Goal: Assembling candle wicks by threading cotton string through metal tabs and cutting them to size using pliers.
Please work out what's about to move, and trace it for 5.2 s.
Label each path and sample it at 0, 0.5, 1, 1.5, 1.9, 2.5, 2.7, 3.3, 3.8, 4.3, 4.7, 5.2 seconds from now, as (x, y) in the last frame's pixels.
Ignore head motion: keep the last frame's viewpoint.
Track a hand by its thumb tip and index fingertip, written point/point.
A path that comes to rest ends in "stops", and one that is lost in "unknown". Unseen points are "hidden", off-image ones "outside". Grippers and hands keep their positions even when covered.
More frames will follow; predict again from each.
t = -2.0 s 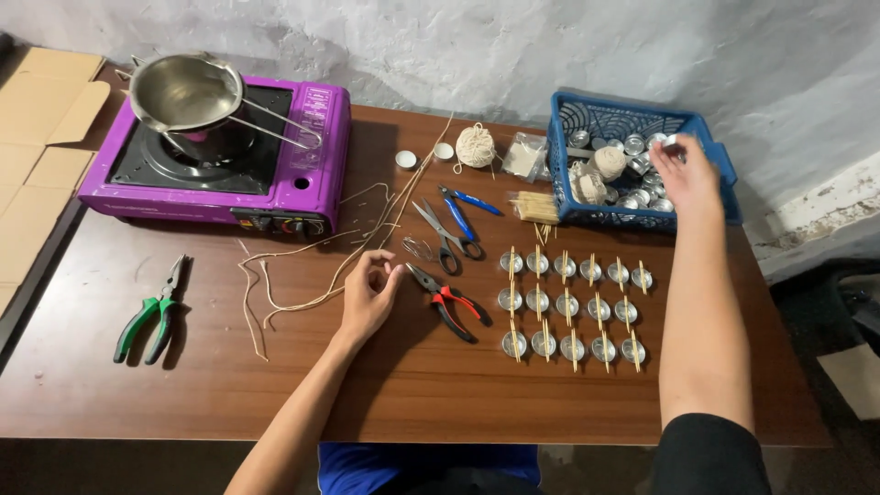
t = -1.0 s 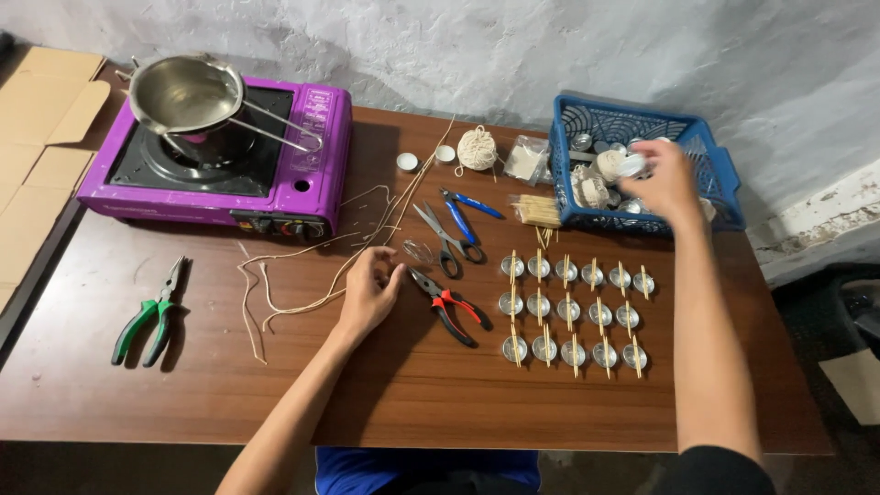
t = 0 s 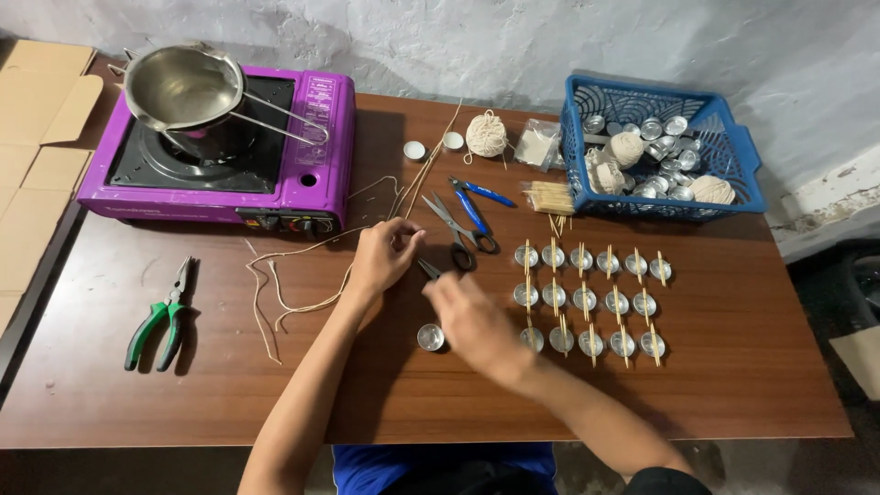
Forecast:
blue-handled wire cutters: (473, 197) (473, 197) (473, 197) (473, 197) (473, 197) (470, 198) (469, 195) (468, 247) (455, 254) (452, 253) (443, 267) (443, 266)
thin metal wire: (435, 242) (437, 241) (439, 238) (431, 241) (429, 235) (412, 228) stops
left hand: (423, 237)/(420, 233) (427, 246)/(425, 238) (432, 238)/(432, 234) (419, 230)/(417, 230) (413, 226)/(411, 224) (402, 222)/(400, 220) (403, 223)/(402, 221) (405, 222)/(401, 220) (404, 222)/(401, 221) (403, 222)/(400, 217) (396, 218)/(394, 213) (397, 218)/(394, 212)
right hand: (445, 308)/(428, 292) (452, 239)/(450, 230) (447, 243)/(444, 234) (448, 243)/(449, 233) (456, 245)/(456, 233) (475, 227)/(492, 196) (467, 216)/(490, 188) (463, 255)/(471, 264) (452, 258)/(460, 270) (450, 254)/(455, 281) (442, 266)/(448, 298) (445, 269)/(454, 297)

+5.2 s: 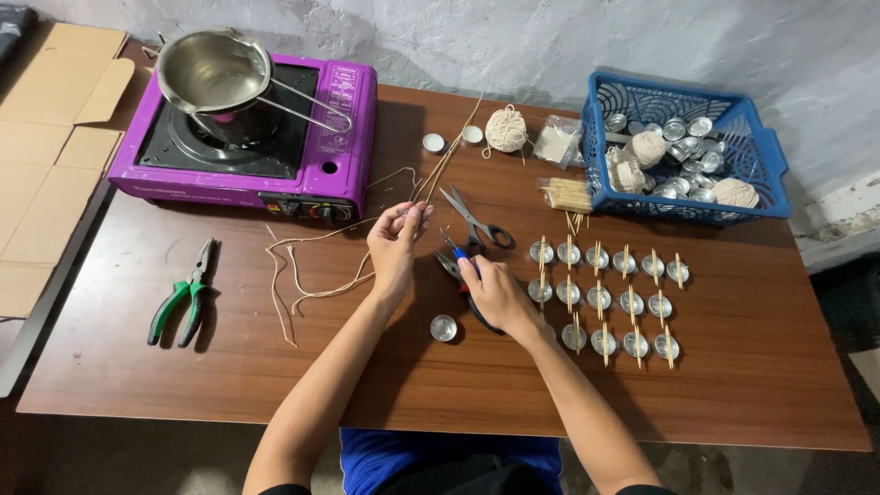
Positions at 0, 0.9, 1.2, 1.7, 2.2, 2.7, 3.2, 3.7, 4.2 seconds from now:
blue-handled wire cutters: (461, 257) (493, 251) (488, 254) (496, 215) (478, 191) (485, 193) stops
left hand: (417, 206)/(414, 201) (424, 207)/(421, 195) (459, 229)/(455, 218) (423, 205)/(424, 199) (417, 208)/(414, 203) (424, 282)/(416, 272) (426, 293)/(422, 283) stops
right hand: (462, 260)/(470, 288) (487, 261)/(506, 255) (485, 266)/(504, 254) (486, 229)/(504, 208) (472, 204)/(488, 183) (474, 218)/(472, 211) (526, 195)/(526, 187) (549, 193)/(546, 191) (557, 187)/(555, 194)

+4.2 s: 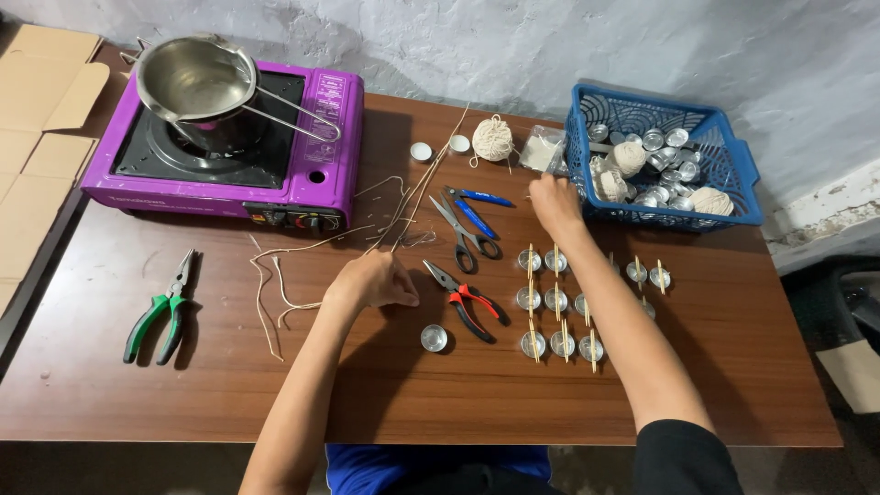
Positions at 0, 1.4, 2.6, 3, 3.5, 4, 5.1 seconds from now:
wooden toothpick: hidden (443, 240) (417, 280) (405, 279) (413, 273) stops
wooden toothpick: hidden (443, 242) (419, 283) (406, 289) (412, 299) stops
length of waxed cotton string: (404, 226) (404, 226) (404, 226) (404, 226) (404, 226) (414, 224) (428, 186)
left hand: (417, 306)/(410, 295) (453, 248)/(448, 242) (386, 242)/(386, 229) (393, 226)/(390, 219) (390, 212)/(389, 211) (403, 220)/(397, 216) (431, 186)/(411, 170)
right hand: (542, 196)/(540, 203) (449, 233)/(446, 225) (435, 287)/(427, 284) (421, 289)/(419, 284) (471, 259)/(478, 248) (470, 258)/(478, 241) (463, 243)/(460, 226)

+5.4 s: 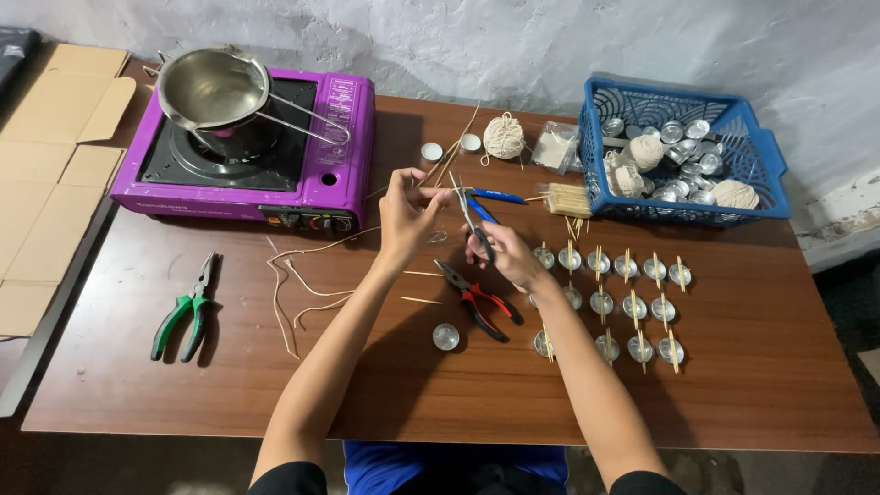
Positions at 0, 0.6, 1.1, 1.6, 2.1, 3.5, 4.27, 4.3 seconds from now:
black-handled scissors: (472, 224) (473, 231) (471, 240) (482, 239) (478, 233) stops
wooden toothpick: (422, 274) (422, 274) (422, 274) (422, 274) (422, 274) (425, 282) (414, 290) (414, 289)
length of waxed cotton string: (425, 190) (434, 204) (435, 210) (424, 210) (418, 236) stops
left hand: (449, 194)/(426, 177) (460, 211)/(436, 191) (458, 216)/(437, 197) (419, 204)/(415, 186) (425, 241)/(421, 224) (426, 288)/(418, 279) (401, 291)/(394, 283) (397, 291)/(391, 284)
right hand: (466, 237)/(461, 240) (460, 252)/(462, 251) (460, 262)/(462, 258) (484, 271)/(490, 253) (474, 252)/(471, 239) (443, 282)/(444, 282) (436, 291)/(442, 290) (434, 291)/(441, 289)

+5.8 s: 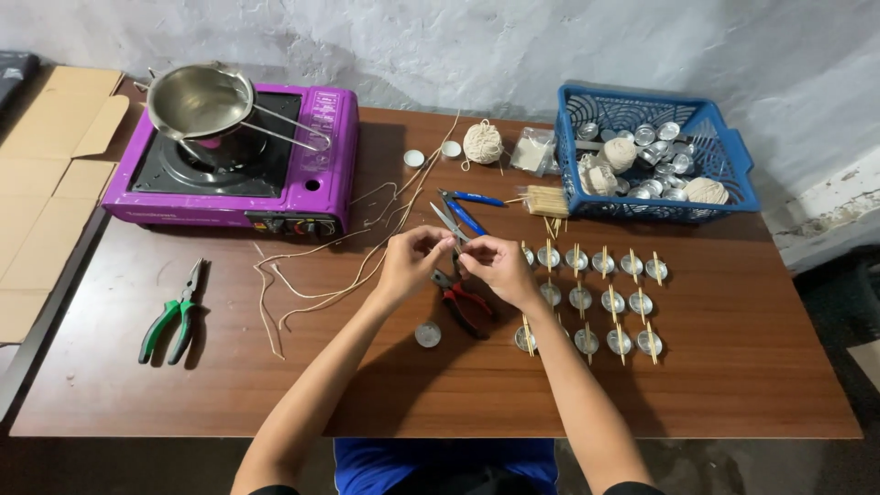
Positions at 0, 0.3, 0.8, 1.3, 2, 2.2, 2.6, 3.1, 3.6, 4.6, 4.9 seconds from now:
left hand: (457, 244)/(453, 237) (455, 244)/(452, 240) (447, 251)/(444, 242) (451, 252)/(451, 249) (448, 251)/(446, 244) (452, 255)/(452, 246) (451, 261)/(454, 253) (452, 262)/(453, 253) (461, 258)/(460, 258) (453, 261)/(454, 256) (450, 260)/(451, 256)

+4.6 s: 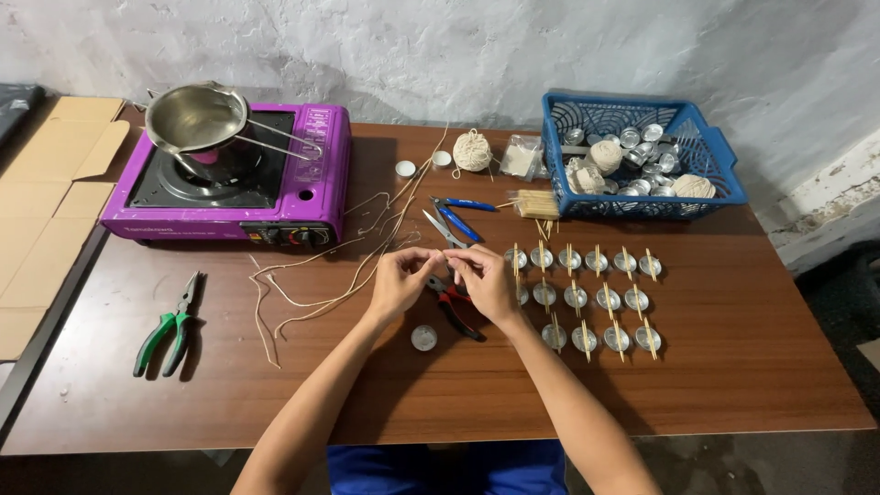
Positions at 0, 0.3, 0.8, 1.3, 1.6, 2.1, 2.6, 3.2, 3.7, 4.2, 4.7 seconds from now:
wooden toothpick: (444, 253) (443, 255) (443, 255) (444, 255) (443, 256) (445, 256) (446, 256) (441, 258) (444, 261) (429, 273) (444, 261)
wooden toothpick: (444, 254) (443, 256) (443, 257) (444, 257) (443, 258) (445, 258) (446, 258) (441, 259) (445, 262) (429, 275) (444, 263)
left hand: (442, 260)/(444, 256) (439, 260)/(441, 256) (442, 264)/(442, 263) (447, 260)/(447, 262) (447, 269)/(442, 266) (429, 263)/(430, 264) (447, 261)/(446, 259) (440, 269)/(435, 265) (441, 259)/(438, 257) (425, 270)/(431, 269) (448, 262)/(451, 263)
right hand: (453, 257)/(445, 252) (451, 261)/(444, 255) (450, 260)/(445, 254) (452, 260)/(445, 255) (457, 259)/(450, 258) (456, 271)/(448, 268) (453, 256)/(449, 255) (452, 261)/(447, 259) (447, 265)/(446, 265) (443, 272)/(433, 277) (448, 265)/(443, 261)

